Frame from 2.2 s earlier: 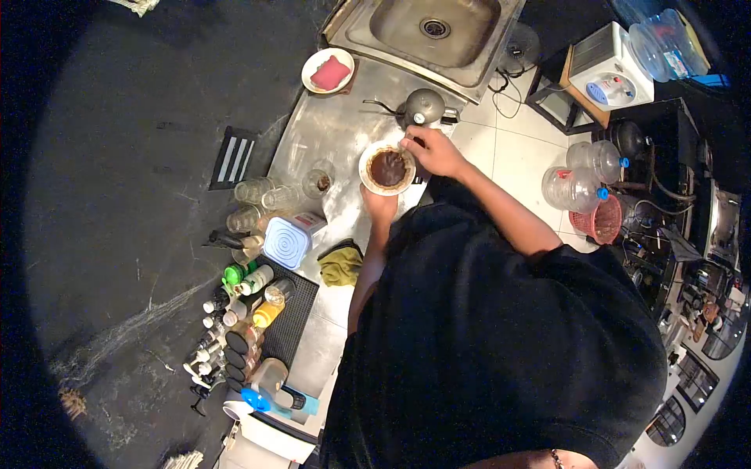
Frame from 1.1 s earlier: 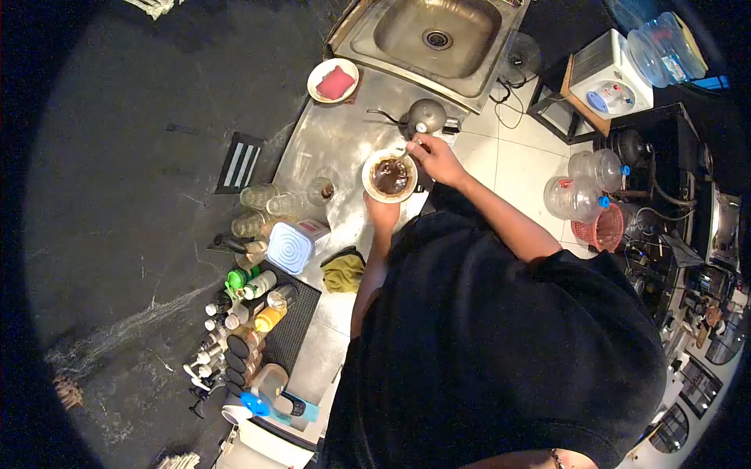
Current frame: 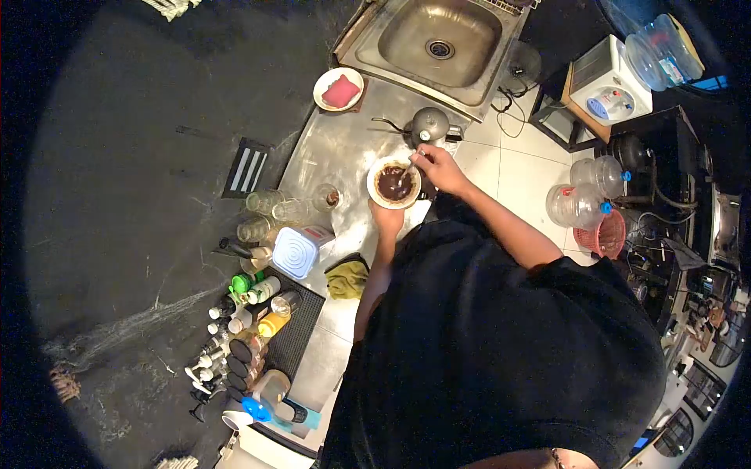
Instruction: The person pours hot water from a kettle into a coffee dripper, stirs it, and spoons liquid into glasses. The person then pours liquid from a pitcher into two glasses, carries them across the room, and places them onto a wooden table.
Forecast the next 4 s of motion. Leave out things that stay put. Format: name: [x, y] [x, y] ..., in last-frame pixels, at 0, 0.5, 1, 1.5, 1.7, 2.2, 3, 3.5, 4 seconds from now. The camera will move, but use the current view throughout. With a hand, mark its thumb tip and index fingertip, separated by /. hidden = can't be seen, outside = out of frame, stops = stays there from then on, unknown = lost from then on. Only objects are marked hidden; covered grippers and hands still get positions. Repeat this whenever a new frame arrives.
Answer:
container with blue square lid: [297, 251] [297, 251] [297, 251] [297, 251] [297, 251] [297, 251] [297, 251] [289, 247] [300, 284]
left hand: [407, 193]/[389, 177] [408, 196]/[387, 176] [409, 196]/[386, 175] [409, 196]/[387, 175] [405, 195]/[386, 177] [407, 193]/[387, 175] [404, 203]/[377, 183] [311, 232]/[271, 234] [317, 271]/[274, 277]
right hand: [411, 158]/[417, 163] [410, 155]/[419, 163] [411, 153]/[418, 161] [410, 153]/[418, 160] [410, 154]/[418, 161] [406, 158]/[416, 160] [397, 198]/[385, 143] [382, 211]/[358, 175] [306, 199]/[282, 185]

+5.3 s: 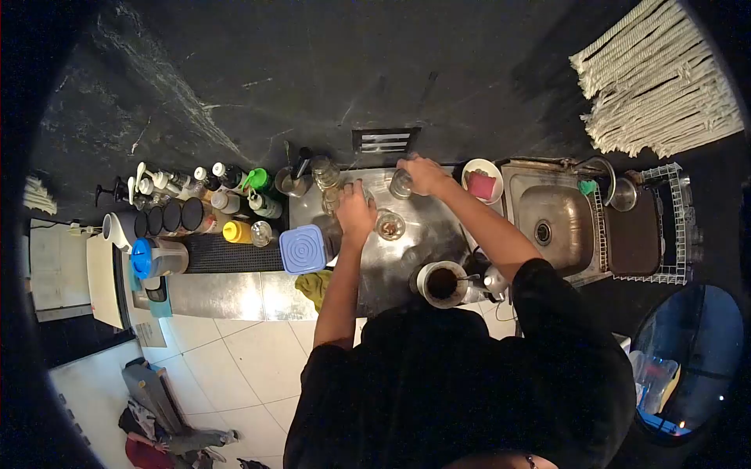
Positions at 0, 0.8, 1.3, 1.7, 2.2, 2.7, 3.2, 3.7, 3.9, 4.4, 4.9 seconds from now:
glass with brown residue: [390, 225] [390, 225] [390, 225] [390, 225] [390, 225] [390, 225] [390, 225] [390, 225] [390, 225] [391, 225] [361, 236]
small clear drinking glass: [351, 191] [439, 193] [455, 209] [437, 189] [435, 181] [441, 179] stops
small clear drinking glass: hidden hidden hidden [412, 179] [409, 171] [446, 204] [443, 208] [445, 203] [446, 203] stops
small clear drinking glass: hidden hidden hidden hidden hidden [417, 178] [411, 181] [406, 170] [424, 203] [412, 201] [408, 208]
left hand: [370, 199]/[359, 181] [460, 197]/[437, 170] [468, 228]/[454, 185] [423, 188]/[412, 162] [423, 175]/[401, 160] [457, 212]/[443, 193] [418, 187]/[409, 169] [414, 176]/[395, 166] [421, 205]/[412, 193] [408, 235]/[379, 206] [378, 241]/[342, 224]
right hand: [410, 185]/[400, 166] [465, 193]/[455, 187] [465, 212]/[460, 199] [453, 196]/[454, 184] [448, 190]/[454, 183] [461, 195]/[451, 190] [443, 229]/[452, 200] [443, 213]/[460, 188] [447, 189]/[442, 185] [414, 215]/[412, 184] [410, 226]/[402, 197]

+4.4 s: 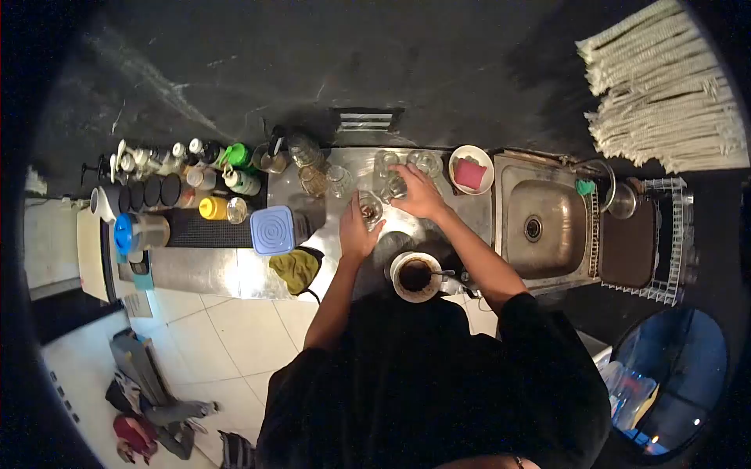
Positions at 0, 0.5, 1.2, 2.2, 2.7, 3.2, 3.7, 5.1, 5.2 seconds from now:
glass with brown residue: [368, 209] [337, 217] stops
small dark lighter-like object: hidden hidden hidden hidden hidden hidden hidden [376, 229] [376, 250]
left hand: [385, 221]/[356, 189] [353, 225]/[316, 204] [367, 265]/[334, 245] [400, 168]/[376, 145] [404, 177]/[381, 152] [407, 178]/[376, 157] [398, 194]/[388, 188] [392, 226]/[386, 213] [390, 244]/[388, 234]
right hand: [393, 201]/[392, 167] [389, 211]/[383, 179] [381, 166]/[391, 150] [427, 216]/[442, 188] [425, 211]/[440, 186] [423, 212]/[440, 184] [422, 212]/[440, 185] [445, 274]/[451, 262] [444, 275]/[449, 269]

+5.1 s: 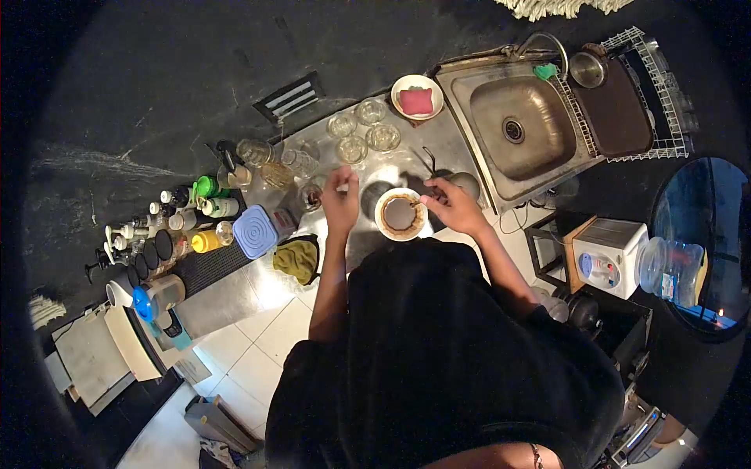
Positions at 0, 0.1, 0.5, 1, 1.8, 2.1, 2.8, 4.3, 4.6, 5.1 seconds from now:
tall clear glass: hidden hidden hidden hidden hidden hidden [667, 69] [632, 105] [477, 216] [343, 258]
small dark lighter-like object: [343, 188] [353, 207] [366, 234] [308, 222] [335, 240] hidden hidden hidden hidden hidden
left hand: [355, 177]/[346, 169] [363, 196]/[357, 187] [372, 232]/[369, 215] [321, 213]/[293, 207] [341, 229]/[334, 224] [364, 223]/[369, 239] [606, 162]/[604, 150] [642, 181]/[626, 136] [520, 233]/[475, 209] [365, 263]/[323, 257]
right hand: [423, 200]/[427, 187] [424, 202]/[429, 194] [422, 208]/[430, 196] [430, 215]/[427, 217] [465, 230]/[464, 222] [528, 201]/[525, 211] [673, 73]/[677, 71] [644, 100]/[631, 97] [481, 181]/[460, 196] [361, 281]/[327, 237]

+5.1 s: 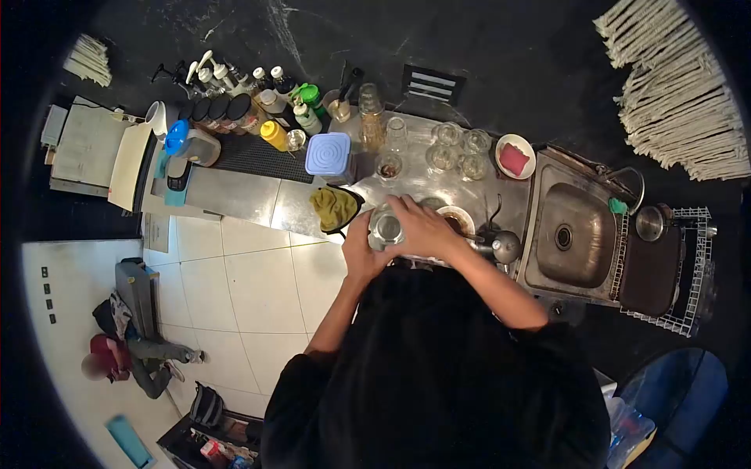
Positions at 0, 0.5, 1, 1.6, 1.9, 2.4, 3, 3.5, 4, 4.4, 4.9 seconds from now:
white coffee dripper: [455, 220] [455, 220] [455, 220] [455, 220] [455, 220] [455, 220] [455, 220] [455, 220] [448, 233] stops
container with blue square lid: [329, 156] [329, 156] [337, 140] [332, 124] stops
yellow-green cloth: [334, 208] [313, 200] [310, 203] stops
tall clear glass: [386, 226] [390, 203] [386, 203] [384, 198] [385, 199] [386, 200] [373, 205] stops
small dark lighter-like object: hidden hidden hidden hidden [360, 218] hidden hidden [328, 221] [322, 216] [356, 226] [360, 225]
left hand: [401, 243]/[374, 211] [334, 221]/[325, 213] [357, 159]/[326, 146] [349, 155]/[315, 150] [372, 221]/[355, 199] [398, 214]/[377, 189] [376, 223]/[356, 194] [337, 224]/[325, 209] [331, 221]/[314, 203] [367, 231]/[354, 212] [374, 229]/[360, 209]
right hand: [390, 252]/[391, 198] [395, 219]/[385, 191] [392, 216]/[382, 190] [384, 216]/[385, 185] [462, 208]/[468, 191] [483, 261]/[488, 241] [468, 247]/[467, 240] [472, 245]/[464, 249] stops

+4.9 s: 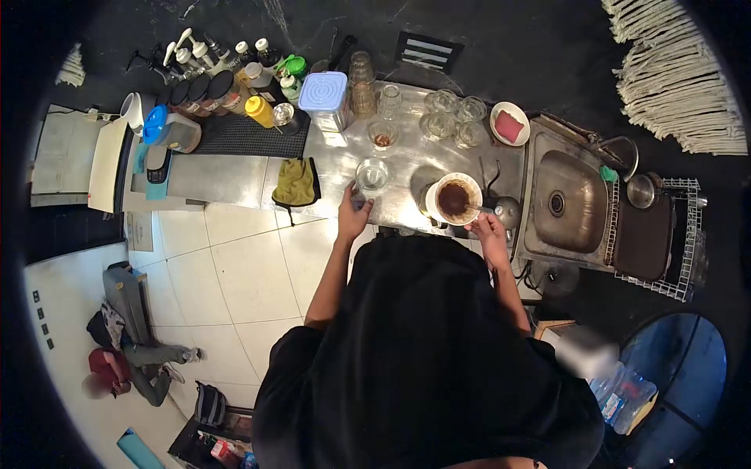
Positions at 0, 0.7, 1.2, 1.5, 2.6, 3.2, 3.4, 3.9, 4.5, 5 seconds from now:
white coffee dripper: [455, 198] [377, 168] stops
glass pitcher with handle: hidden [443, 198] [443, 198] [439, 198] [525, 142] [510, 122] [503, 121] stops
small dark lighter-like object: [357, 198] [356, 210] [358, 219] [369, 203] [411, 198] [429, 195] [441, 200] [433, 199] stops
left hand: [371, 201]/[355, 181] [370, 211]/[355, 195] [371, 216]/[368, 210] [382, 200]/[363, 187] [420, 201]/[420, 197] [439, 196]/[435, 192] [452, 204]/[448, 199] [443, 201]/[441, 199] stops
right hand: [481, 213]/[472, 216] [404, 172]/[398, 178] [456, 201]/[459, 200] [438, 220]/[437, 225] [541, 158]/[533, 164] [524, 130]/[517, 130] [514, 126]/[507, 120] [501, 126]/[503, 122] [498, 124]/[501, 125] [495, 124]/[499, 124]

